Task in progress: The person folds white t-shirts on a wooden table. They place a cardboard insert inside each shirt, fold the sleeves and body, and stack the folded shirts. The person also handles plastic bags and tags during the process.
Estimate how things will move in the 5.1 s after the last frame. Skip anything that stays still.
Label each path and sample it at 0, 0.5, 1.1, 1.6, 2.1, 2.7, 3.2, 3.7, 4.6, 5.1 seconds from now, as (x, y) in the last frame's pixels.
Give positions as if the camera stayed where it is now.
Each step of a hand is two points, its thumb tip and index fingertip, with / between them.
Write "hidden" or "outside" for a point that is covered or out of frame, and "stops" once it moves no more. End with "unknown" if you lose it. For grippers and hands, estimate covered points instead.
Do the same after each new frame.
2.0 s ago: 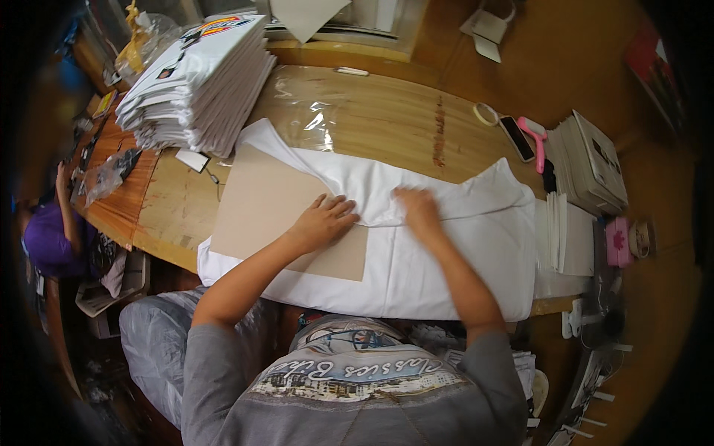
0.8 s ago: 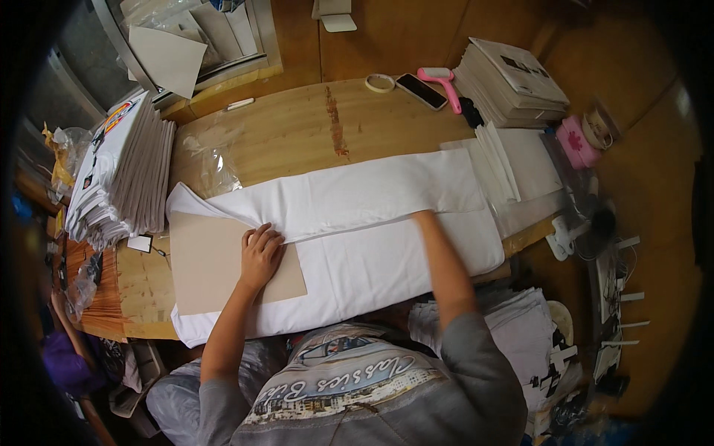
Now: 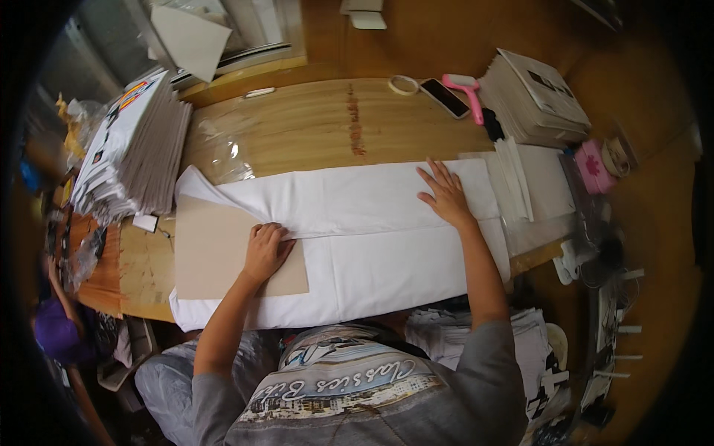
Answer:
white Dickies t-shirt: (348, 240) (347, 233) (347, 235) (352, 240) (352, 240) (346, 234) (360, 230) (351, 230) (336, 232) (332, 227)
left hand: (293, 242)/(287, 232) (286, 239)/(282, 228) (194, 212)/(195, 205) (236, 302)/(240, 296) (276, 345)/(291, 340) (275, 271)/(267, 243) (281, 252)/(277, 245) (277, 219)/(270, 219) (292, 213)/(285, 209) (218, 323)/(203, 288)
right hand: (425, 193)/(429, 169) (303, 266)/(295, 228) (306, 269)/(296, 229) (357, 268)/(352, 250) (489, 290)/(470, 278) (495, 220)/(497, 211) (512, 205)/(508, 203) (496, 210)/(500, 194) (341, 229)/(336, 208) (294, 258)/(286, 228)

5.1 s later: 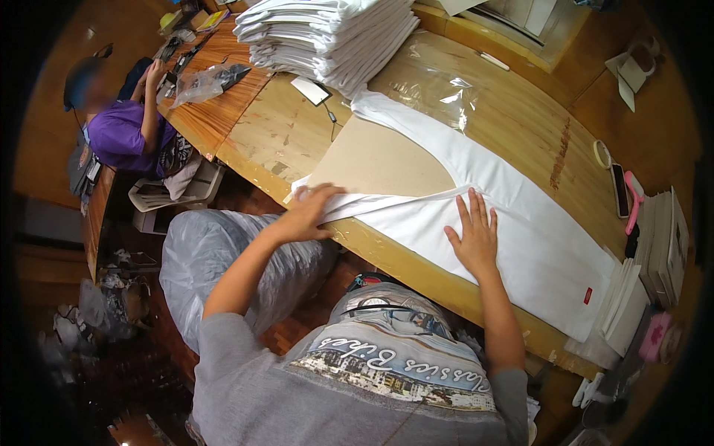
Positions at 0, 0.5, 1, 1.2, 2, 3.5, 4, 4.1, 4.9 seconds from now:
white Dickies t-shirt: (474, 217) (479, 211) (478, 214) (476, 219) (486, 225) (466, 214) (464, 212) (468, 213) (464, 236)
left hand: (329, 234)/(341, 193) (300, 165)/(293, 165) (311, 166)/(293, 164) (303, 164)/(280, 153) (592, 292)/(584, 275) (549, 324)/(567, 302) (544, 323)/(552, 316) (552, 324)/(564, 313) (405, 233)/(401, 228)
right hand: (448, 228)/(462, 198) (452, 226)/(463, 197) (448, 227)/(462, 198) (450, 230)/(468, 200) (582, 320)/(591, 320) (579, 242)/(582, 217) (579, 255)/(580, 236) (585, 270)/(583, 250) (485, 159)/(485, 160)

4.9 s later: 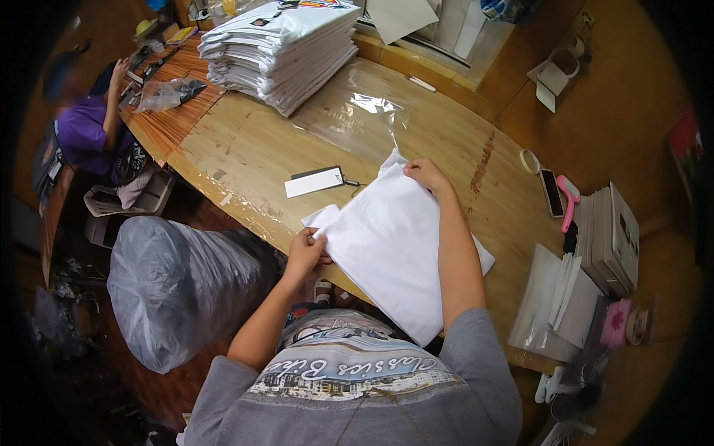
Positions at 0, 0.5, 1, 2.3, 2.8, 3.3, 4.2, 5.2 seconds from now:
white Dickies t-shirt: (393, 248) (398, 232) (425, 242) (433, 239) (432, 240) (431, 240) (440, 228) (433, 233)
black and white hang tags: (314, 181) (324, 157) (435, 140) (443, 130) stops
left hand: (327, 235)/(324, 233) (342, 188)/(330, 181) (422, 174)/(417, 157) (406, 210)/(407, 199) (398, 244)/(416, 221) (385, 254)/(404, 235) (435, 158)/(432, 161) (423, 147)/(426, 147)
right hand: (403, 169)/(404, 171) (426, 160)/(433, 160) (487, 216)/(493, 217) (476, 262)/(488, 254) (454, 270)/(474, 254) (451, 282)/(471, 264) (510, 217)/(509, 214) (506, 207)/(504, 202)

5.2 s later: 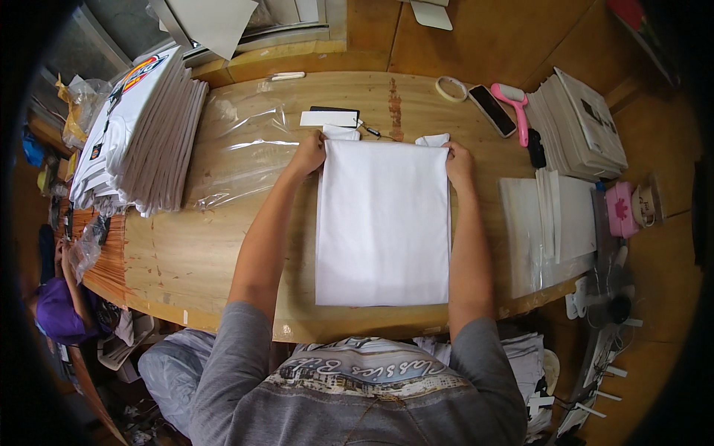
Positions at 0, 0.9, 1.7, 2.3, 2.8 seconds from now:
white Dickies t-shirt: (384, 221) (382, 219) (383, 201) (378, 235) (379, 239)
black and white hang tags: (330, 117) (330, 117) (463, 190) (448, 244) (434, 238)
left hand: (322, 144)/(326, 141) (335, 147)/(318, 141) (298, 252)/(300, 243) (305, 328)/(322, 322) (413, 241)/(415, 223)
right hand: (447, 153)/(443, 148) (431, 150)/(450, 153) (468, 271)/(472, 259) (451, 324)/(438, 314) (451, 239)/(432, 221)

